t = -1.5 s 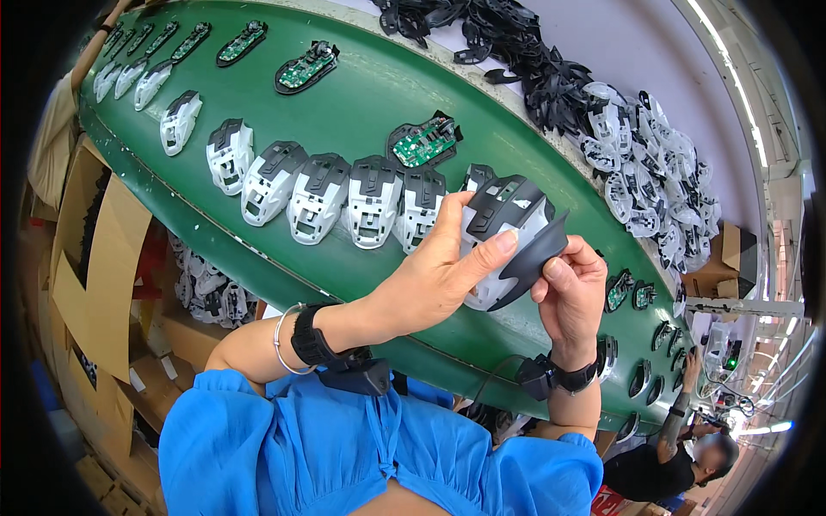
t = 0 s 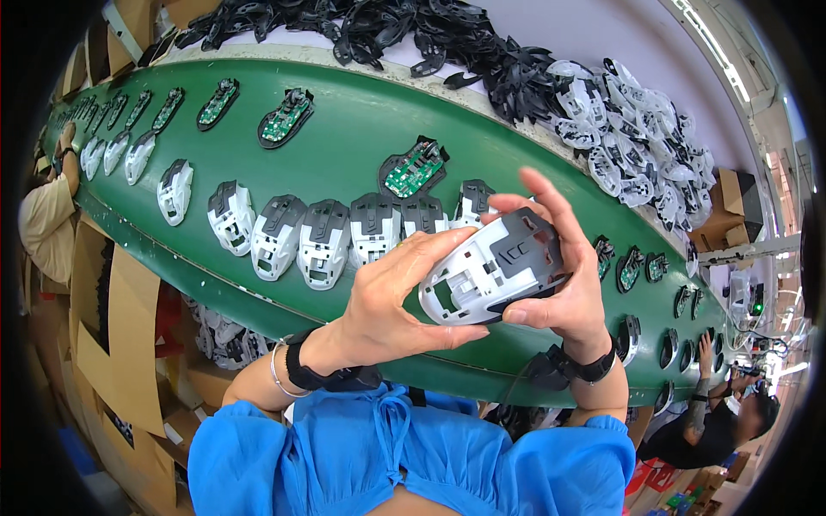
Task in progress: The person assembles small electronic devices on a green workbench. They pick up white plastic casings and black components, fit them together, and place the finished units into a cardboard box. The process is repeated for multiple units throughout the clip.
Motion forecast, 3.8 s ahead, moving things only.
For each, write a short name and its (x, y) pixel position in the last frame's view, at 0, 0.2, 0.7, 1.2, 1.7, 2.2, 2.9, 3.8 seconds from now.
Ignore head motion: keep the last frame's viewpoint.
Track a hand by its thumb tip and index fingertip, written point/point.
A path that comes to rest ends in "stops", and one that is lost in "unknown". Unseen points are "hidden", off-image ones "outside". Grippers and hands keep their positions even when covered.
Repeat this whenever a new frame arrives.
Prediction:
white and black mouse shell: (490, 266) (500, 287) (486, 309) (466, 294) (409, 133) (328, 184) (311, 217) (416, 284)
black plastic side panel: (529, 297) (528, 321) (503, 341) (485, 323) (412, 161) hidden hidden hidden
black plastic side panel: hidden hidden (459, 79) (459, 79) (459, 79) (424, 71) (435, 200) (481, 181)
left hand: (472, 331)/(466, 228) (468, 351)/(471, 242) (459, 374)/(465, 265) (439, 355)/(462, 255) (368, 181)/(380, 146) (313, 168)/(350, 154) (265, 189)/(371, 172) (443, 337)/(428, 203)
right hand: (503, 317)/(519, 184) (505, 338)/(518, 217) (513, 345)/(511, 249) (489, 339)/(481, 239) (419, 184)/(411, 97) (427, 64)/(449, 70) (427, 195)/(412, 171) (477, 196)/(469, 177)

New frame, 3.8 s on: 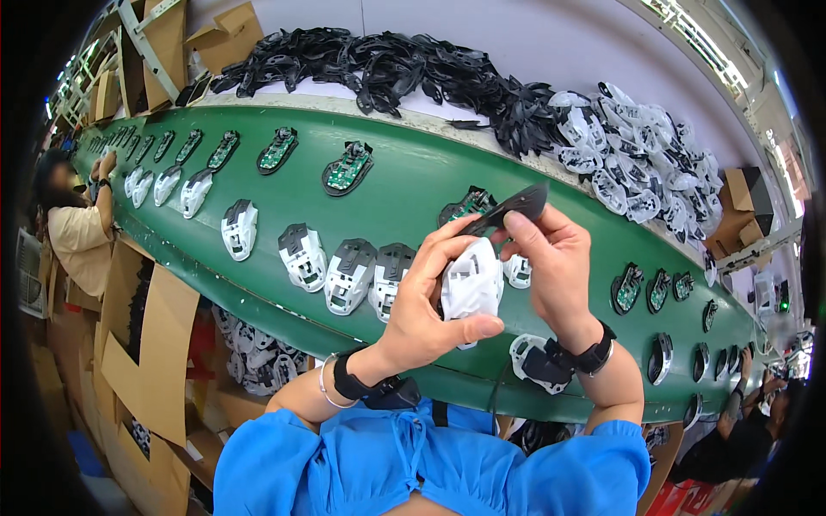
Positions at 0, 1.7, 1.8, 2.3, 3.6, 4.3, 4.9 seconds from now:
white and black mouse shell: (471, 286) (437, 237) (429, 241) (420, 238) (393, 261) (441, 261) (455, 282)
black plastic side panel: (511, 210) (481, 240) (480, 232) (472, 234) (413, 298) (438, 280) (453, 296)
left hand: (495, 319)/(474, 229) (462, 280)/(425, 201) (441, 252)/(434, 206) (421, 230)/(423, 198) (414, 311)/(396, 221) (429, 313)/(428, 254) (438, 321)/(448, 264)
right hand: (510, 221)/(502, 207) (471, 252)/(485, 208) (474, 245)/(487, 196) (462, 244)/(479, 192) (417, 296)/(413, 213) (444, 276)/(443, 222) (459, 297)/(456, 255)

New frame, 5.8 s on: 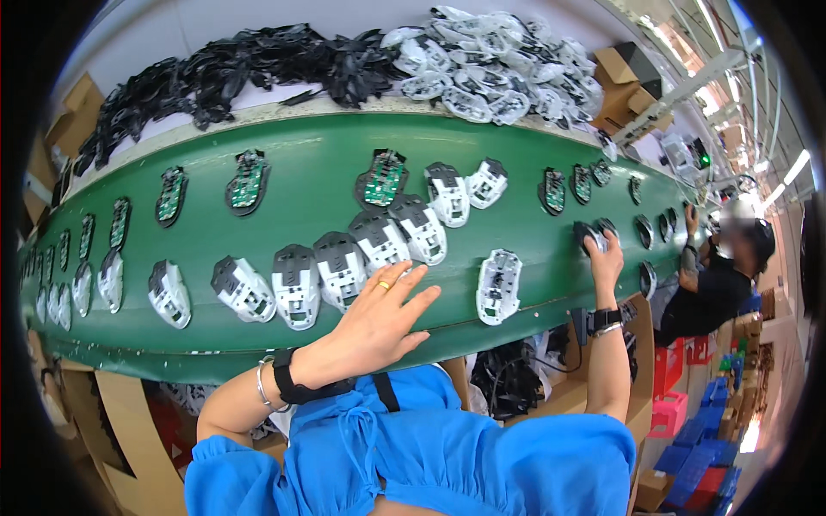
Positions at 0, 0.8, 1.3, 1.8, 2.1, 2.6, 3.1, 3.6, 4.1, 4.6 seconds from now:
white and black mouse shell: (587, 239) (585, 255) stops
white and black mouse shell: (498, 285) (513, 249) (525, 240) (524, 175) (502, 163) (470, 148) (475, 162) (354, 257) (250, 351) (192, 409)
pair of white and black mouse shells: (466, 188) (466, 188) (466, 188) (466, 188) (466, 188) (462, 181) (480, 177) (363, 270) (265, 355) (208, 408)
pair of white and black mouse shells: (399, 235) (392, 230) (353, 235) (361, 248) (364, 256) (367, 268) (373, 263) (381, 235) (209, 259) (210, 460)
left hand: (418, 336)/(435, 290) (429, 279)/(440, 242) (406, 265)/(392, 222) (394, 288)/(393, 229) (389, 300)/(395, 241) (380, 323)/(395, 268) (400, 299)/(399, 244) (407, 255)/(387, 201) (211, 326)/(175, 226) (203, 467)/(198, 439)
right hand: (590, 240)/(607, 231) (512, 268)/(520, 231) (542, 237)/(547, 227) (508, 193)/(543, 169) (491, 184)/(522, 150) (462, 175)/(490, 134) (477, 189)/(492, 138) (468, 177)/(478, 144) (313, 237)/(335, 160) (206, 426)/(199, 408)

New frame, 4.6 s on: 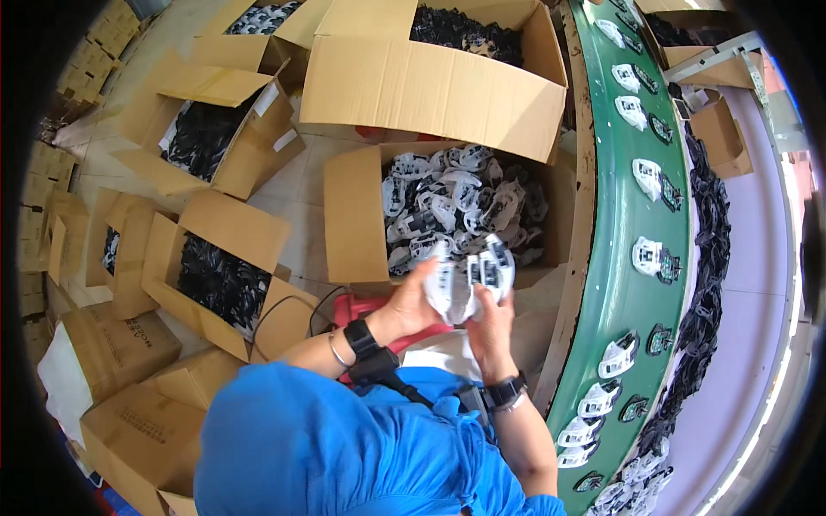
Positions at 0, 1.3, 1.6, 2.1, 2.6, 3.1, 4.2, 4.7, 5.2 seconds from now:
pair of white and black mouse shells: (578, 441) (578, 441) (578, 441) (584, 425) (589, 428) (584, 406) hidden hidden hidden
pair of white and black mouse shells: (609, 377) (609, 377) (609, 377) (623, 358) (630, 349) (555, 283) hidden hidden hidden
left hand: (437, 260)/(467, 261) (505, 223)/(505, 218) (597, 371)/(624, 354) (589, 393)/(618, 372) (595, 376)/(625, 350) (526, 274)/(561, 261) (611, 484)/(530, 444) unknown
right hand: (482, 288)/(492, 271) (511, 387)/(528, 341) (587, 451)/(610, 449) (556, 438)/(590, 430) (572, 438)/(593, 432) (584, 443)/(583, 403) (564, 507)/(580, 458) (578, 504)/(592, 477) (654, 424)/(653, 429)

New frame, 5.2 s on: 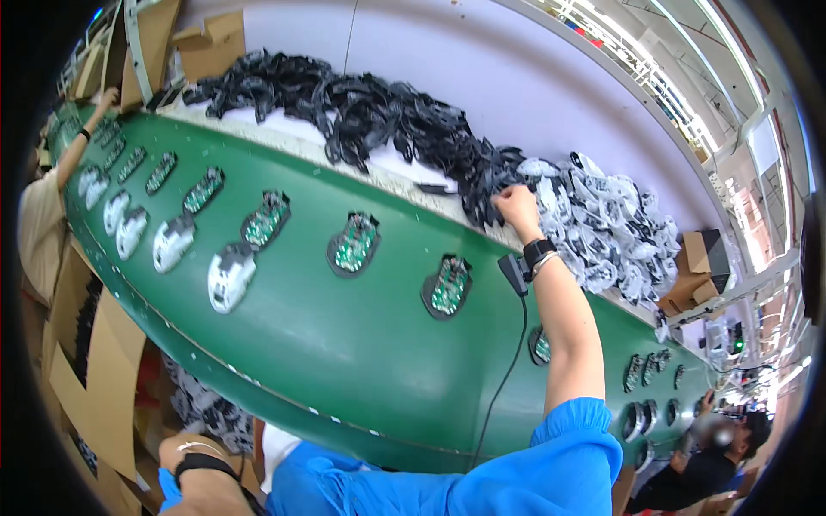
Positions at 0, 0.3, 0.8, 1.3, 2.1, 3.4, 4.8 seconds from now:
white and black mouse shell: (231, 277) (231, 277) (231, 277) (231, 277) (231, 277) (375, 344) (387, 355)
black plastic side panel: hidden hidden hidden (479, 210) (456, 351) (409, 351) (416, 371)
black mouse base with circuit board: (448, 286) (448, 286) (456, 279) (416, 299) (443, 264) stops
right hand: (491, 199)/(502, 195) (484, 204)/(493, 199) (496, 218)/(496, 218) (482, 225)/(487, 212) (459, 372)/(467, 338) (414, 364)/(421, 346) (398, 401)/(416, 312)

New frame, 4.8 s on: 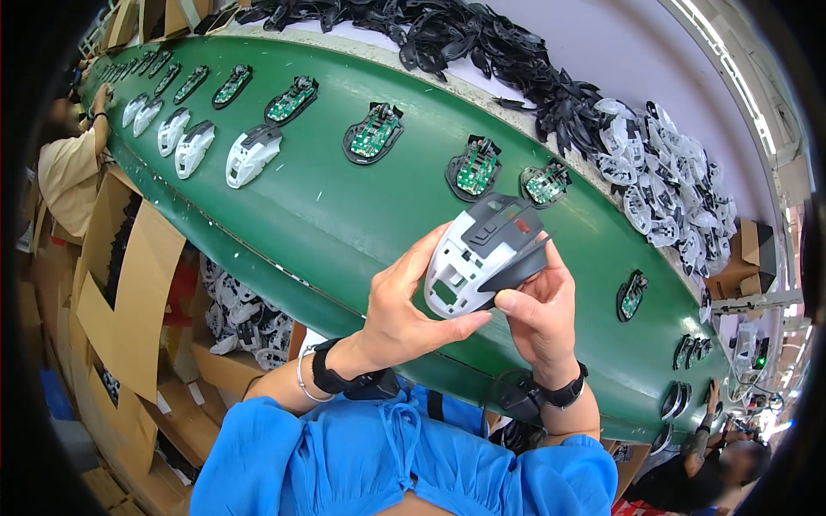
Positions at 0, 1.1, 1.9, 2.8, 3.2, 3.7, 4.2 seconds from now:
white and black mouse shell: (483, 255) (480, 304) (326, 146) (343, 144) (367, 154) (373, 138) (367, 145)
black plastic side panel: (516, 271) (477, 336) hidden hidden hidden hidden hidden
black plastic side panel: hidden hidden hidden (414, 162) (501, 153) (476, 196) (470, 191)
left hand: (478, 319)/(451, 222) (452, 348)/(464, 265) (340, 142)/(372, 137) (392, 187)/(402, 151) (401, 182)/(407, 154) (417, 164)/(410, 138) (421, 168)/(407, 144)
right hand: (499, 297)/(519, 213) (481, 339)/(493, 233) (401, 104)/(400, 71) (426, 174)/(430, 163) (494, 164)/(490, 152) (477, 197)/(481, 180) (471, 201)/(478, 182)

